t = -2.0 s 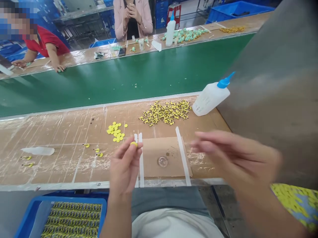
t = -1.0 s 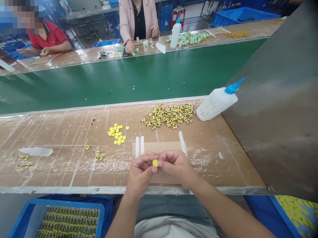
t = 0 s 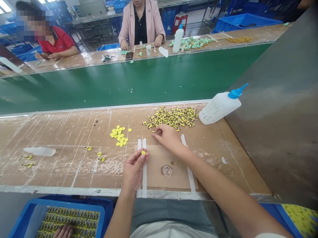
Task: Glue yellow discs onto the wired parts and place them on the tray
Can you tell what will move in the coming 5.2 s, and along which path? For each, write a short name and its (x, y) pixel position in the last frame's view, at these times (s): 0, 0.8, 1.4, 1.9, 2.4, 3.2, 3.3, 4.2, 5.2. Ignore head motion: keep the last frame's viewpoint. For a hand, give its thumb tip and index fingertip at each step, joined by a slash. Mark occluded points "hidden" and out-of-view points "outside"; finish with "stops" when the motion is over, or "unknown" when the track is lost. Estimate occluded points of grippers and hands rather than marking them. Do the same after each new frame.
yellow disc: (144, 153) (145, 153) (145, 153) (145, 153) (144, 155) (147, 161) stops
yellow and black wired part: hidden hidden hidden hidden (169, 140) (167, 169) stops
left hand: (145, 156)/(142, 149) (146, 155)/(144, 149) (145, 156)/(143, 149) (146, 156)/(144, 149) (145, 158)/(142, 152) (148, 165)/(146, 157) stops
right hand: (155, 134)/(156, 133) (156, 137)/(154, 135) (158, 132)/(159, 133) (163, 132)/(161, 131) (169, 140)/(169, 138) (171, 168)/(168, 166) stops

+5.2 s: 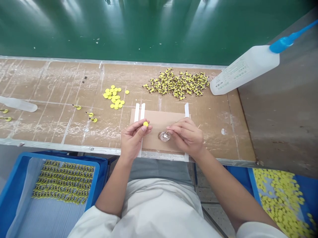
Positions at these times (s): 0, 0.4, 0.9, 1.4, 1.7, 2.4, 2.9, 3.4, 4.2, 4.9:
yellow disc: (146, 124) (145, 125) (149, 117) (163, 107) (163, 107) stops
yellow and black wired part: (167, 132) (170, 129) (179, 113) (174, 96) (172, 103) (173, 104) (170, 106) stops
left hand: (146, 127)/(145, 120) (145, 128)/(143, 120) (150, 120)/(150, 113) (162, 107)/(165, 103) (163, 108)/(167, 104) (165, 108)/(168, 105) (166, 110)/(168, 105) stops
right hand: (170, 132)/(167, 131) (174, 129)/(173, 126) (183, 111)/(181, 109) (178, 93)/(176, 93) (177, 100)/(176, 98) (179, 102)/(177, 100) (175, 106)/(173, 102) stops

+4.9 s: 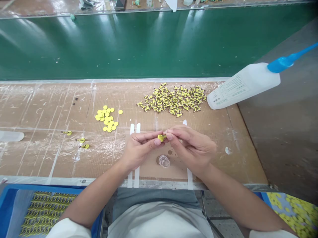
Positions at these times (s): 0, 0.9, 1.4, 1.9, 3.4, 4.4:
right hand: (170, 137)/(168, 135) (169, 138)/(167, 135) (169, 137)/(167, 136) (168, 139)/(166, 137) (168, 140)/(166, 137) (167, 138)/(162, 138)

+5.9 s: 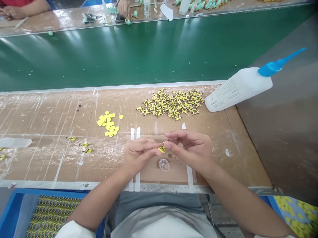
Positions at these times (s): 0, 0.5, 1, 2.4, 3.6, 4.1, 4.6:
yellow disc: (161, 150) (162, 153) (162, 158) (160, 156) hidden hidden hidden
yellow and black wired part: (162, 146) (163, 149) (163, 154) (162, 148) hidden hidden hidden
left hand: (162, 151)/(163, 148) (161, 155)/(158, 152) (164, 159)/(160, 156) (160, 158)/(156, 155) (105, 165)/(103, 165) (95, 168)/(95, 168) (96, 168)/(96, 166)
right hand: (165, 145)/(166, 137) (165, 146)/(166, 142) (164, 151)/(164, 146) (178, 146)/(170, 139) (148, 138)/(148, 135) (96, 150)/(99, 149) (90, 145)/(96, 138)

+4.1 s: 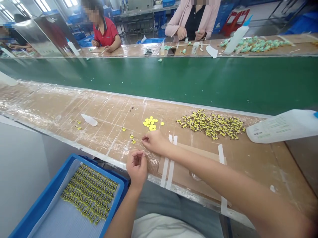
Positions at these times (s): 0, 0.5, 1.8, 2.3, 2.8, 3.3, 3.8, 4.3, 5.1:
yellow disc: hidden hidden hidden hidden (166, 133) (212, 143) (215, 148) (210, 152) (207, 153)
left hand: (143, 154)/(143, 153) (144, 154)/(143, 153) (150, 153)/(149, 153) (151, 153)/(149, 152) (158, 149)/(155, 141) (201, 155)/(199, 128) (209, 153)/(213, 134) (207, 161)/(202, 129) (210, 157)/(198, 124)
right hand: (143, 142)/(143, 142) (140, 136)/(143, 133) (161, 139)/(158, 134) (153, 142)/(150, 135) (163, 140)/(162, 131) (212, 148)/(209, 139) (218, 152)/(213, 143) (213, 156)/(211, 147) (212, 156)/(207, 132)

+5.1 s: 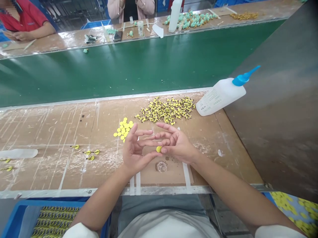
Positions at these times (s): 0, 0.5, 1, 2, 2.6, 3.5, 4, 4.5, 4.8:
yellow disc: (159, 149) (158, 148) (155, 146) (155, 145) (146, 135) (145, 136) (138, 148) (139, 150) (140, 150)
left hand: (160, 154)/(135, 125) (160, 156)/(133, 125) (158, 152)/(131, 125) (155, 148)/(130, 119) (146, 139)/(130, 118) (146, 138)/(132, 120) (137, 150)/(125, 136) (139, 152)/(129, 140) (140, 152)/(129, 140)
right hand: (162, 152)/(158, 125) (160, 151)/(157, 128) (159, 148)/(157, 133) (159, 144)/(157, 131) (170, 125)/(175, 124) (173, 125)/(175, 123) (171, 126)/(171, 123) (177, 125)/(175, 122) (175, 126)/(175, 116)

